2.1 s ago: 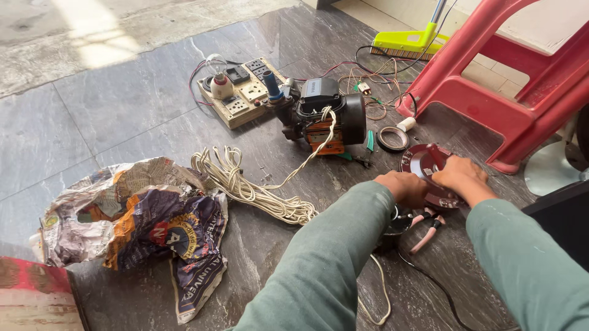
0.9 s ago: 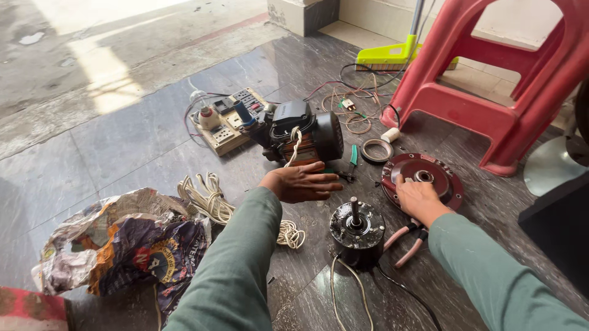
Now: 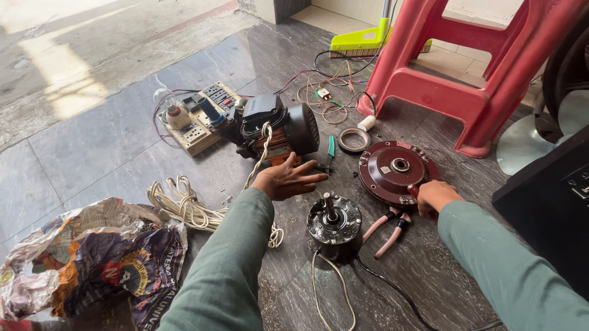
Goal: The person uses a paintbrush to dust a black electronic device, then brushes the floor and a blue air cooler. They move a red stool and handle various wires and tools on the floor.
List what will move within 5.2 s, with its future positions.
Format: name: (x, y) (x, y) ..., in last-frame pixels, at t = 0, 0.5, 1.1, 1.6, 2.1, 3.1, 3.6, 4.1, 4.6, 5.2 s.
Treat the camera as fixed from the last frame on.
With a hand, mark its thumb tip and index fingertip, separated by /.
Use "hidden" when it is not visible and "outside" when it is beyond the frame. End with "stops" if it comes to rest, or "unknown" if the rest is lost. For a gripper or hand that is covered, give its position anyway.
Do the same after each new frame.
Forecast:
red-handled paintbrush: (414, 191) (431, 204) (452, 222) stops
left hand: (296, 190)/(315, 187) (294, 183)/(316, 179) (305, 171)/(308, 167) (310, 174)/(319, 169) (328, 159)/(337, 156) (328, 148)/(327, 143) (317, 146)/(318, 140) (328, 124)/(320, 116) (319, 121)/(317, 116) (319, 124)/(314, 122)
right hand: (428, 216)/(431, 207) (441, 199)/(442, 199) (370, 154)/(376, 139) (406, 159)/(412, 144) (396, 162)/(398, 150) (360, 151)/(359, 145) (369, 156)/(366, 147) (351, 154)/(348, 148) (312, 139)/(310, 122) (326, 140)/(332, 143)

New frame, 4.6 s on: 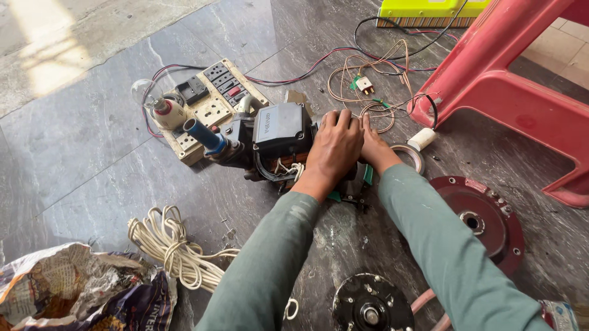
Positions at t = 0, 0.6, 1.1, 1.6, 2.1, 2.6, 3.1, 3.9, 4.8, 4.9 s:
thin copper-coloured wire with white plug: (370, 90) (373, 100) (410, 59) (469, 50) (552, 88) (437, 156) (418, 161) (386, 146) (382, 205) (374, 207)
left hand: (357, 134)/(354, 127) (356, 136)/(349, 131) (343, 91)/(317, 78) (379, 45)/(394, 63) (378, 4)/(391, 17) (442, 174)/(501, 157) (339, 210)/(354, 210) (399, 27)/(398, 59) (416, 144)/(400, 155) (412, 137)/(394, 151)
right hand: (341, 143)/(341, 119) (358, 145)/(365, 147) (495, 11)/(478, 60) outside outside (457, 84)/(434, 111) (555, 40)/(529, 46) (393, 148)/(397, 138) (390, 147)/(384, 150) (385, 150)/(378, 145)

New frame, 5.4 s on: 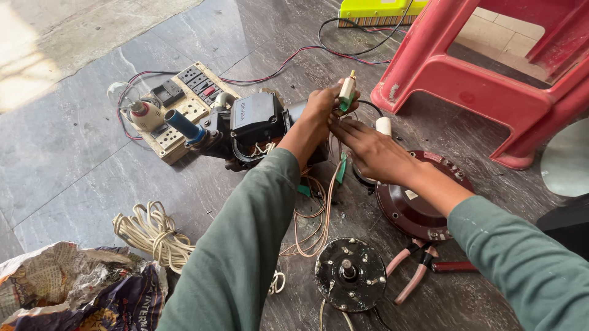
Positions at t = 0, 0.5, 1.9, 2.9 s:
thin copper-coloured wire with white plug: (329, 184) (328, 171) (328, 166) (325, 165)
left hand: (344, 76)/(354, 86) (367, 69)/(365, 70) (368, 55)/(365, 72) (359, 62)/(353, 72)
right hand: (358, 149)/(336, 124) (378, 70)/(368, 71) (374, 69)/(372, 59) (365, 73)/(364, 66)

